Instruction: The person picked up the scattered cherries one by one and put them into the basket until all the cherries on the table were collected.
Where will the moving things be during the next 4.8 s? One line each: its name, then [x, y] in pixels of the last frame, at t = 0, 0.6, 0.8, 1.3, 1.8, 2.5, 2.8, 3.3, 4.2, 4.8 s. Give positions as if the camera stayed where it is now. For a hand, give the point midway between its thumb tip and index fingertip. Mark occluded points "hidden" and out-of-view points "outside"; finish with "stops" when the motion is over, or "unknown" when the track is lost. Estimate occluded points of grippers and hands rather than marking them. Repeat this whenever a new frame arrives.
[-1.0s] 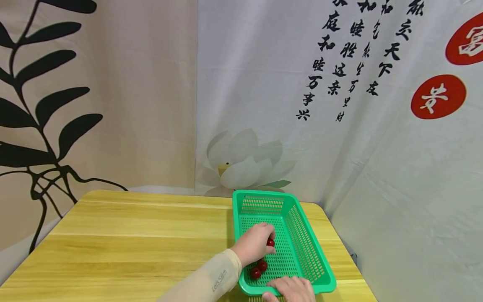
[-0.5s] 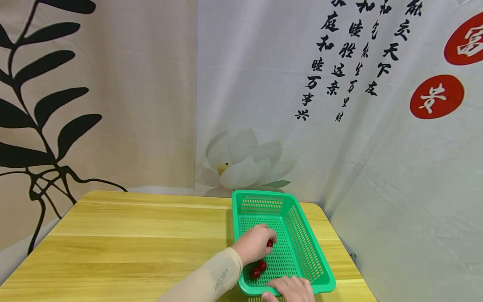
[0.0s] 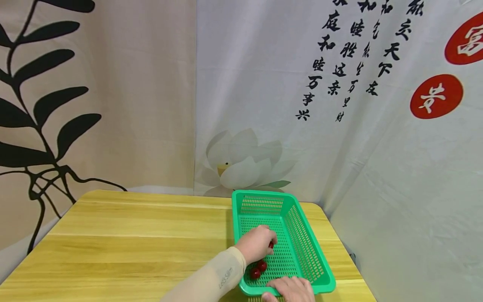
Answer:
dark red cherry: [271, 245] hidden hidden hidden hidden hidden hidden hidden [263, 256] [263, 256]
left hand: [272, 250] [264, 256] [263, 256] [264, 256] [271, 255] [278, 247] [279, 242] [278, 241] [237, 237] [180, 246]

